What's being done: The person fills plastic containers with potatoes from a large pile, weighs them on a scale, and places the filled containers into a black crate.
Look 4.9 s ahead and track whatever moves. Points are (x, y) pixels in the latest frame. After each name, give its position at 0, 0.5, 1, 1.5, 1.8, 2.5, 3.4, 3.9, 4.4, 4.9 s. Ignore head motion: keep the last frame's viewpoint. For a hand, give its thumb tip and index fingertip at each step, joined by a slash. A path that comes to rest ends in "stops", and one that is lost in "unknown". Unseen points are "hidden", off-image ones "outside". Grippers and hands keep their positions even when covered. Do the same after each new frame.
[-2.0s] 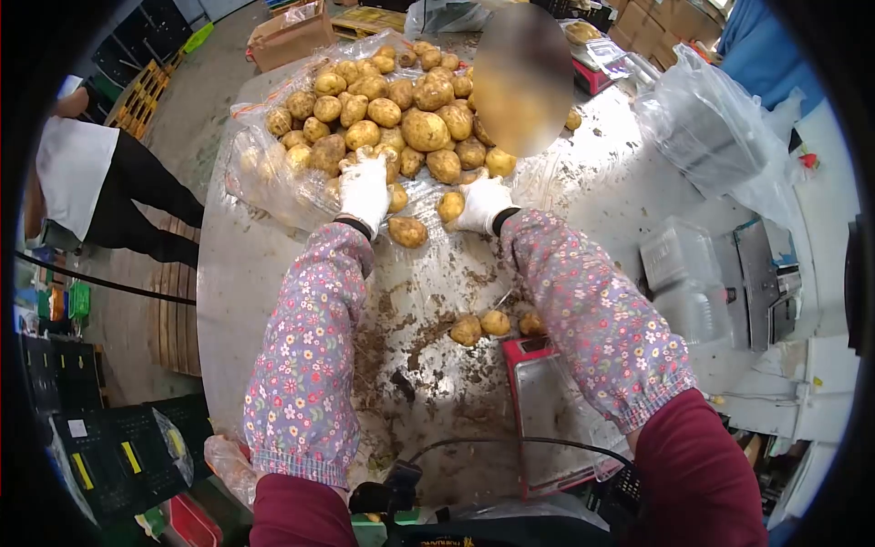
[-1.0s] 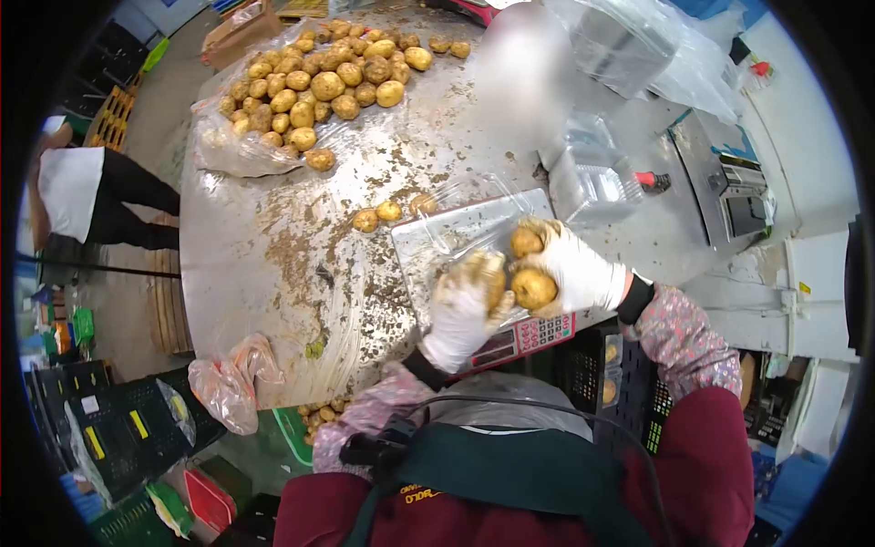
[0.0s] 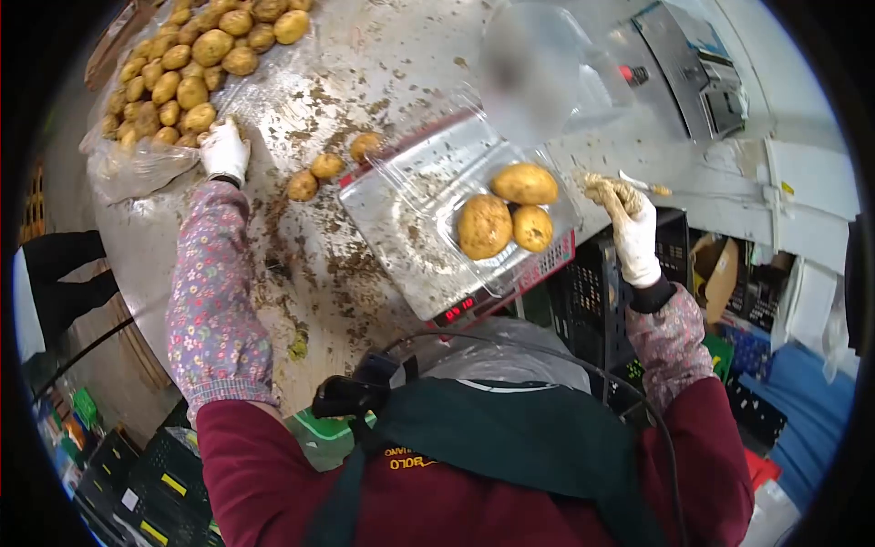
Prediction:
clear plastic clamshell container: (499, 208) (499, 208) (501, 211) (494, 220) (486, 214) (630, 293) (616, 328) (616, 328) hidden hidden
clear plastic clamshell container: hidden hidden hidden hidden hidden hidden (592, 103) (507, 220) stops
small brown potato: (215, 134) (314, 247) (291, 261) (292, 272) stops
left hand: (244, 139)/(228, 122) (276, 261)/(301, 223) (302, 262)/(292, 258) (489, 270)/(464, 220) (466, 293)/(456, 281) (665, 252)/(659, 227) (615, 221)/(621, 202) (241, 179)/(228, 147) (146, 183)/(145, 169) (171, 188)/(170, 188)
right hand: (602, 192)/(593, 186) (579, 185)/(564, 175) (581, 194)/(579, 176) (582, 235)/(571, 227) (569, 254)/(564, 239) (678, 305)/(664, 270) (652, 318)/(640, 321) (615, 114)/(613, 93) (230, 171)/(234, 132) (235, 120)/(234, 120)

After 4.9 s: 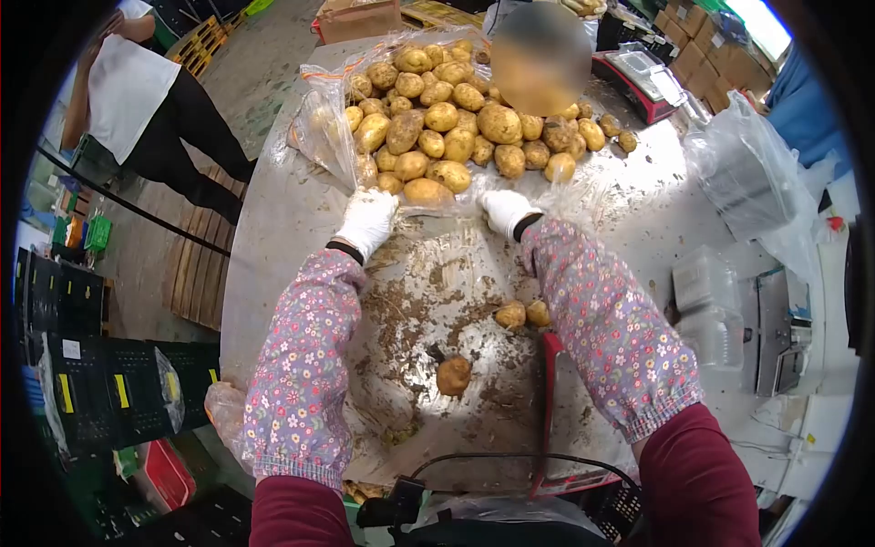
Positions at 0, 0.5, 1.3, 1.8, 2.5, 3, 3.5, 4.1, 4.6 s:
clear plastic bag of potatoes: (431, 126) (463, 163) (467, 178) stops
round golden potato: hidden hidden hidden (457, 277) (600, 422) (648, 444) stops
long brownish potato: hidden hidden (486, 231) (518, 224) (702, 446) (661, 443) (672, 455) hidden hidden
plump golden potato: hidden (528, 280) (528, 280) (528, 280) (528, 280) (528, 280) (532, 284) (560, 385) (654, 427)
left hand: (393, 208)/(390, 206) (512, 296)/(509, 299) (386, 315)/(383, 300) (463, 286)/(452, 254) (603, 409)/(610, 399) (641, 413)/(644, 392) (549, 309)/(540, 275) (559, 374)/(576, 360) (545, 395)/(538, 386)
right hand: (490, 210)/(485, 207) (588, 255)/(585, 252) (501, 252)/(486, 234) (518, 224)/(508, 201) (711, 435)/(696, 418) (659, 442)/(667, 426) (681, 441)/(687, 426) (577, 433)/(597, 362) (676, 478)/(666, 441)

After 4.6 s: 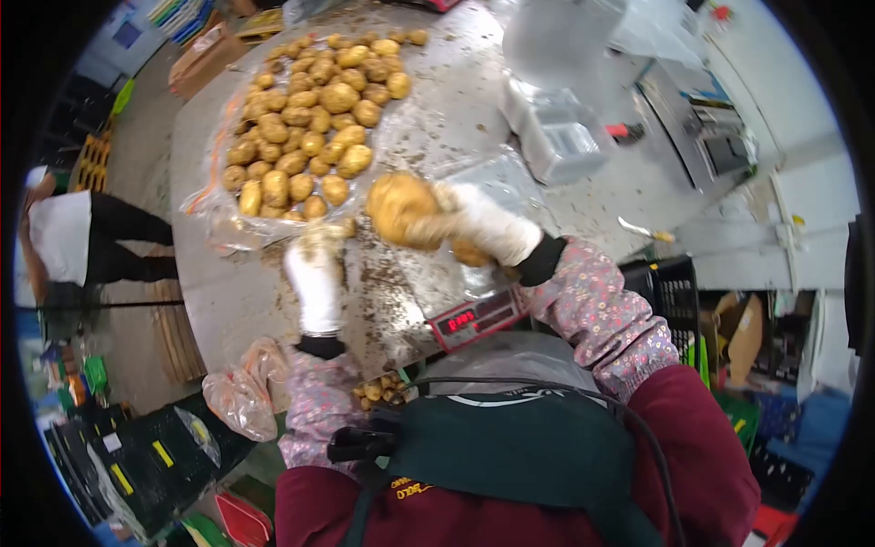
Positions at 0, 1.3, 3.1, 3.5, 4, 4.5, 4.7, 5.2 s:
clear plastic clamshell container: (485, 219) (485, 219) (604, 279) (665, 388) (607, 418) (624, 408) (624, 408) hidden
clear plastic clamshell container: hidden hidden hidden hidden (553, 136) (539, 117) (547, 112) (509, 223)
plump golden potato: (402, 208) (507, 214) hidden hidden hidden hidden hidden hidden
left hand: (313, 229)/(323, 231) (526, 276)/(526, 258) (557, 241)/(557, 219) (600, 168)/(595, 153) (592, 148)/(580, 146) (568, 140)/(564, 139) (570, 112)/(566, 106) (525, 293)/(520, 265)
right hand: (416, 231)/(403, 210) (513, 232)/(505, 202) (630, 299)/(621, 272) (661, 396)/(662, 390) (619, 418)/(611, 421) (664, 354)/(665, 352) (675, 343)/(675, 339) (622, 153)/(617, 139)

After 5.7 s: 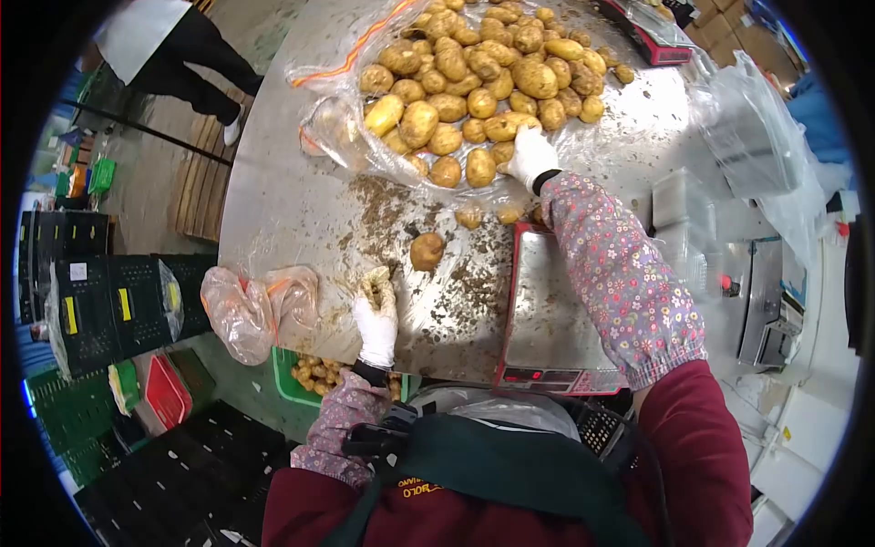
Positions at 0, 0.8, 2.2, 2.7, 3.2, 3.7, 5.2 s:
clear plastic clamshell container: (602, 335) (602, 335) (602, 335) (602, 335) (602, 335) (619, 323) (645, 451)
long yellow potato: (506, 153) (510, 125) (661, 276) (657, 342) (657, 350) (657, 350) hidden
large yellow potato: hidden hidden (679, 329) (660, 364) (654, 376) (654, 376) hidden
round tan potato: hidden hidden (502, 99) (643, 362) (646, 384) (646, 384) hidden
left hand: (389, 283)/(382, 270) (337, 386)/(342, 382) (520, 119)/(500, 85) (625, 388)/(649, 352) (515, 314)/(509, 281) (623, 303)/(629, 287) (683, 426)/(688, 417)
right hand: (503, 162)/(521, 135) (509, 141)/(503, 126) (650, 308)/(644, 259) (662, 347)/(669, 337) (688, 375)/(693, 363) (649, 372)/(648, 366) (661, 476)/(658, 457)

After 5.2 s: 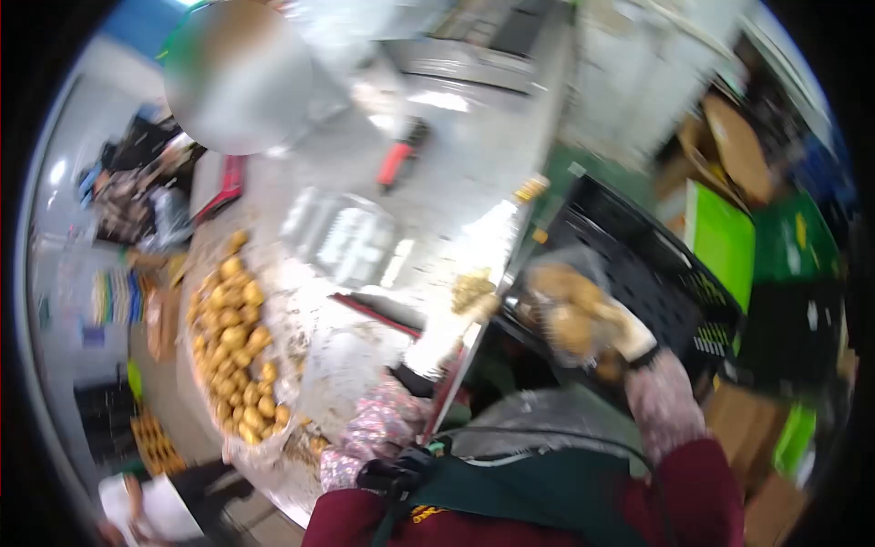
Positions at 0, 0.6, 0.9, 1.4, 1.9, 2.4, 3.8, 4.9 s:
clear plastic bag of potatoes: (235, 353) (235, 353) (235, 353) (235, 353) (244, 370) (246, 377) (300, 469) (302, 448)
clear plastic clamshell container: (567, 308) (574, 241) (577, 242) (577, 242) hidden hidden hidden hidden
clear plastic clamshell container: hidden (340, 237) (312, 225) (352, 335) stops
mud-speckled yellow potato: hidden hidden hidden hidden hidden hidden (180, 342) (225, 277)
left hand: (482, 302)/(485, 279) (342, 257)/(342, 263) (319, 282)/(310, 266) (318, 421)/(290, 408) (266, 449)/(254, 455) (258, 465)/(259, 463) (297, 526)/(276, 530) (327, 468)/(308, 473)
right hand: (596, 309)/(574, 299) (603, 239)/(599, 256) (636, 233)/(629, 235) (274, 321)/(266, 313) (274, 343)/(273, 338) (264, 398)/(269, 387) (250, 459)/(254, 453) (209, 287)/(221, 273)

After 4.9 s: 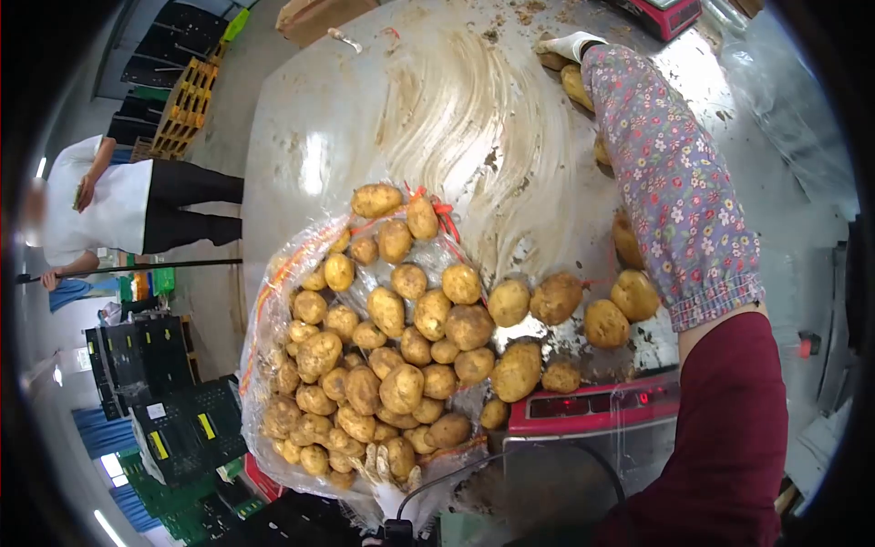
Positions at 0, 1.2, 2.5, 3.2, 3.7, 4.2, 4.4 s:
clear plastic clamshell container: (645, 438) (645, 438) (645, 438) (575, 521) (580, 466) stops
oblong golden potato: (517, 371) (517, 371) (517, 371) (517, 371) (491, 401) (477, 529) (531, 527)
mud-speckled yellow potato: (578, 86) (567, 309) (567, 309) (567, 309) (559, 297) (594, 498) outside
muddy brown potato: (556, 297) (556, 297) (556, 297) (556, 297) (547, 306) (677, 406) (667, 489)
left hand: (417, 473)/(382, 453) (412, 481)/(375, 462) outside/(383, 546) (423, 476)/(428, 465) (494, 430)/(497, 404) outside/(471, 522) outside/(511, 524)
right hand: (526, 50)/(549, 58) (585, 276)/(580, 236) outside outside (550, 362)/(557, 309) (737, 474)/(622, 487) outside/(636, 533)

